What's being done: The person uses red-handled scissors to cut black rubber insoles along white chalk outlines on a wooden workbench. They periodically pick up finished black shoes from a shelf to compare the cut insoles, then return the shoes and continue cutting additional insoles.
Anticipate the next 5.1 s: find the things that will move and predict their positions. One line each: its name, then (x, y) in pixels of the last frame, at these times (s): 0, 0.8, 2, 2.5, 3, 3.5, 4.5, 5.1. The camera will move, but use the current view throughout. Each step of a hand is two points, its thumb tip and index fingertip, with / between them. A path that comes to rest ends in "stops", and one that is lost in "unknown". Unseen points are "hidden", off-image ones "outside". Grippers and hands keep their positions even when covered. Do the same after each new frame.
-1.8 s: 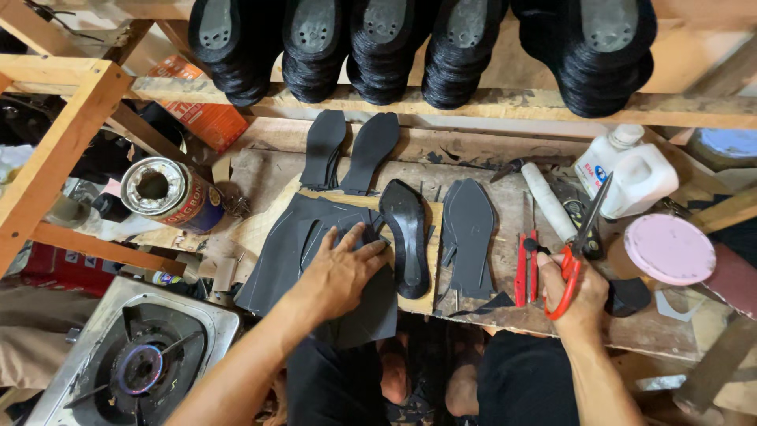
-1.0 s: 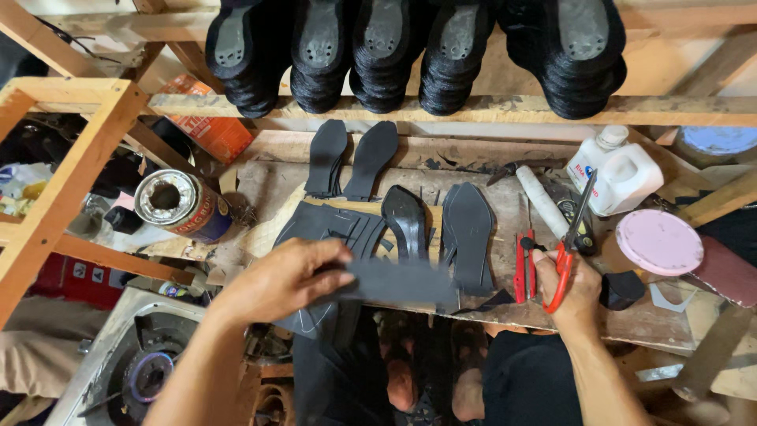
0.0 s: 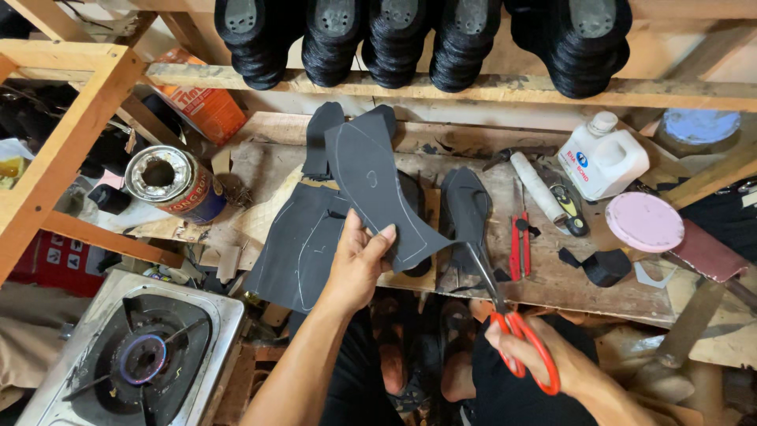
red-handled scissors: (502, 310) (472, 312) (464, 322) (455, 313) (457, 317) (465, 333) (456, 359) (459, 371)
chalk-outlined black rubber insole piece: (381, 189) (400, 199) (393, 212) (403, 224) (400, 228) (407, 242) (402, 257) (402, 269)
left hand: (390, 233)/(382, 201) (415, 248)/(404, 209) (409, 259)/(395, 218) (415, 275)/(404, 227) (416, 278)/(409, 238) (411, 271)/(407, 239) (409, 281)/(406, 252) (403, 277)/(401, 259)
right hand: (495, 336)/(497, 347) (467, 336)/(472, 334) (458, 342)/(480, 352) (449, 336)/(457, 341) (450, 340)/(463, 351) (442, 336)/(440, 340) (430, 347)/(431, 345) (427, 335)/(432, 358)

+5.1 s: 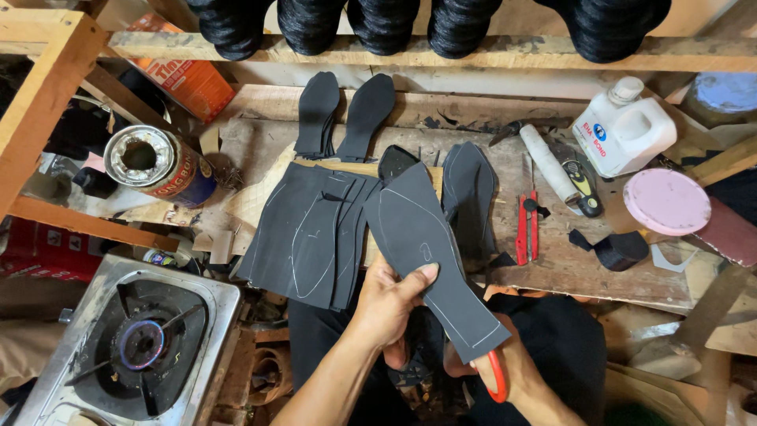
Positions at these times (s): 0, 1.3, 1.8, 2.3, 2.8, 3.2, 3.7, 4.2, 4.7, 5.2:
red-handled scissors: (494, 364) (476, 287) (474, 275) (477, 281) (479, 277) (480, 275) (481, 276) (483, 266) (484, 268) (491, 273)
chalk-outlined black rubber insole piece: (431, 258) (431, 250) (433, 247) (428, 254) (427, 265) (431, 277) (428, 276) (434, 281) (433, 287) (422, 285)
left hand: (432, 268)/(429, 247) (427, 232)/(418, 195) (430, 218)/(421, 189) (426, 224)/(419, 194) (429, 234)/(424, 196) (434, 243)/(432, 202) (432, 244)/(430, 203) (440, 253)/(438, 210) (442, 260)/(446, 221) (434, 257)/(437, 219)
right hand: (458, 327)/(463, 350) (462, 305)/(456, 305) (463, 294)/(458, 296) (464, 300)/(472, 312) (470, 301)/(487, 317) (468, 296)/(478, 305) (471, 296)/(489, 313) (472, 287)/(464, 283) (470, 285)/(460, 281) (486, 304)/(508, 323)

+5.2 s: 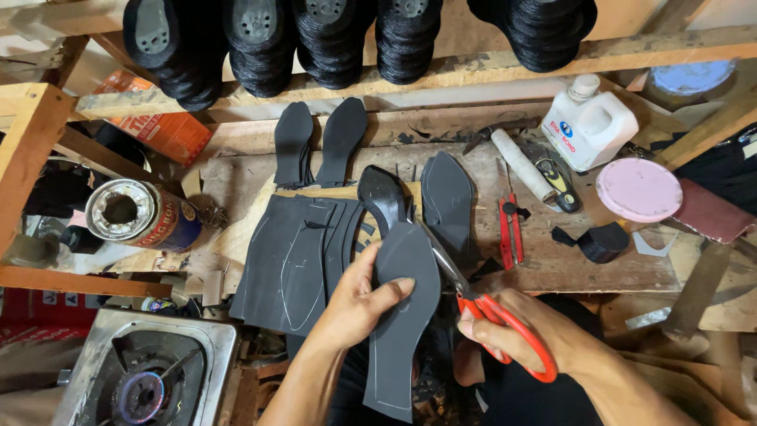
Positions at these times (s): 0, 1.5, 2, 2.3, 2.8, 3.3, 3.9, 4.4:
red-handled scissors: (468, 293) (489, 311) (467, 280) (462, 272) (472, 290) (486, 300) (470, 294) (478, 305)
chalk-outlined black rubber insole piece: (402, 315) (377, 326) (368, 247) (364, 250) (358, 241) (361, 232) (366, 222) (372, 223)
left hand: (410, 285)/(410, 245) (387, 303)/(406, 279) (417, 245)/(405, 229) (418, 248)/(407, 236) (414, 253)/(408, 236) (415, 257)/(411, 240) (417, 247)/(402, 229) (422, 257)/(406, 235)
right hand: (467, 327)/(492, 342) (489, 340)/(502, 335) (453, 305)/(468, 318) (448, 299)/(450, 304) (463, 317)/(469, 324) (480, 327)/(504, 338) (464, 319)/(476, 329) (470, 326)/(479, 336)

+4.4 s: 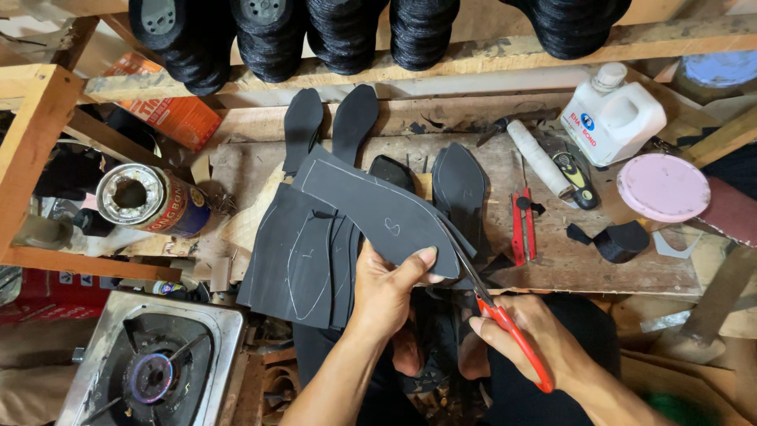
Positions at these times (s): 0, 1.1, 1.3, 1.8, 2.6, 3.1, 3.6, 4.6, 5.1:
red-handled scissors: (486, 302) (494, 309) (485, 300) (486, 299) (482, 304) (488, 305) (491, 313) (471, 321) (478, 318)
chalk-outlined black rubber insole piece: (378, 214) (394, 223) (396, 228) (409, 237) (429, 261) (443, 287) (447, 297) (384, 313) (379, 310)
left hand: (429, 251)/(413, 228) (425, 260)/(411, 216) (426, 258)/(407, 214) (432, 272)/(416, 221) (432, 264)/(421, 217) (433, 253)/(425, 209) (433, 262)/(426, 217) (396, 294)/(408, 288) (404, 298)/(412, 301)
right hand: (476, 323)/(486, 333) (486, 330)/(515, 344) (476, 322)/(498, 340) (478, 319)/(497, 334) (473, 325)/(471, 331) (468, 316)/(471, 317) (469, 324)/(477, 329) (470, 356)/(482, 355) (468, 347)/(479, 339)

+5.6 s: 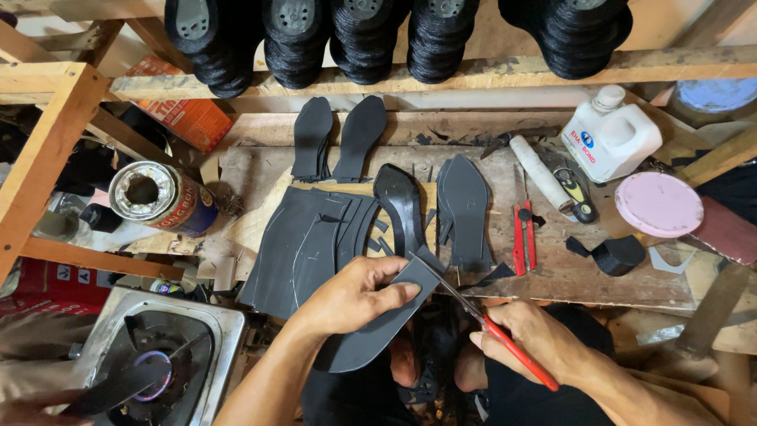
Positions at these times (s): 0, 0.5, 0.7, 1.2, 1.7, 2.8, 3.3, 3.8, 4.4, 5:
red-handled scissors: (484, 317) (542, 229) (551, 223) (574, 224) (547, 205) (539, 191) stops
chalk-outlined black rubber insole piece: (378, 316) (429, 256) (442, 199) (483, 219) (483, 219) (483, 219) (480, 208) (465, 206) (470, 178) (502, 195)
stack of cut black insoles: (465, 213) (465, 213) (465, 213) (465, 213) (465, 213) (465, 213) (465, 213) (469, 213) (469, 180) (498, 200)
left hand: (415, 292)/(422, 293) (409, 236)/(403, 215) (417, 220)/(412, 200) (458, 262)/(459, 244) (359, 203)/(356, 193) (325, 190)/(329, 186) (328, 194)/(331, 189) (340, 199)/(341, 191) stops
right hand: (477, 340)/(501, 344) (526, 248)/(536, 269) (532, 233)/(539, 247) (551, 237)/(560, 253) (540, 223)/(561, 223) (451, 203)/(462, 191) (452, 199)/(485, 173) (460, 197)/(477, 160) (467, 193)/(482, 144) (492, 210)/(511, 173)

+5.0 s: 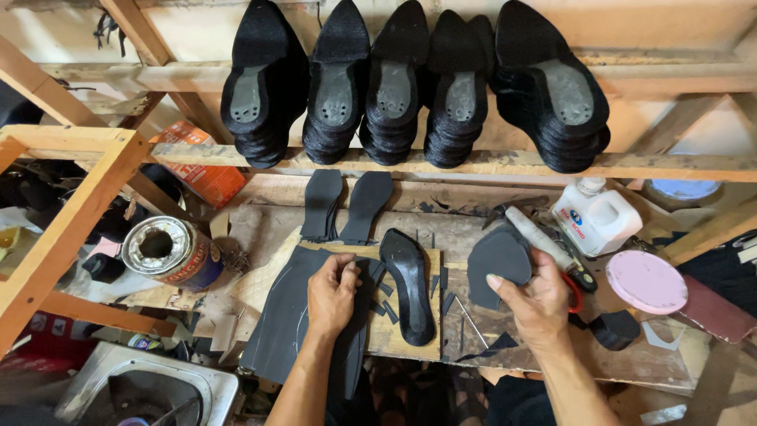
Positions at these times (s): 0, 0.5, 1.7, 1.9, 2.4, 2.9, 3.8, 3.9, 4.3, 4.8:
chalk-outlined black rubber insole piece: (499, 266) (457, 229) (402, 203) stops
stack of cut black insoles: (497, 271) (456, 234) (402, 205) stops
black pointed shoe sole: (408, 286) (408, 286) (408, 286) (400, 281) (412, 273) (438, 270) (455, 61) (447, 54) (419, 38) (419, 38)
left hand: (353, 264)/(353, 257) (354, 262)/(355, 255) (349, 250)/(351, 245) (350, 253)/(352, 249) (351, 258)/(353, 254) (346, 263)/(348, 257) (339, 264)/(341, 258) (338, 263)/(340, 258) (333, 262)/(336, 257) (331, 264)/(333, 258)
right hand: (494, 282)/(510, 249) (453, 221)/(454, 207) (388, 231)/(400, 213) (377, 265)/(395, 229) (418, 241)/(402, 256) (447, 243)/(437, 238) (462, 32)/outside (452, 23)/outside (346, 118)/(383, 79) (342, 135)/(380, 83)

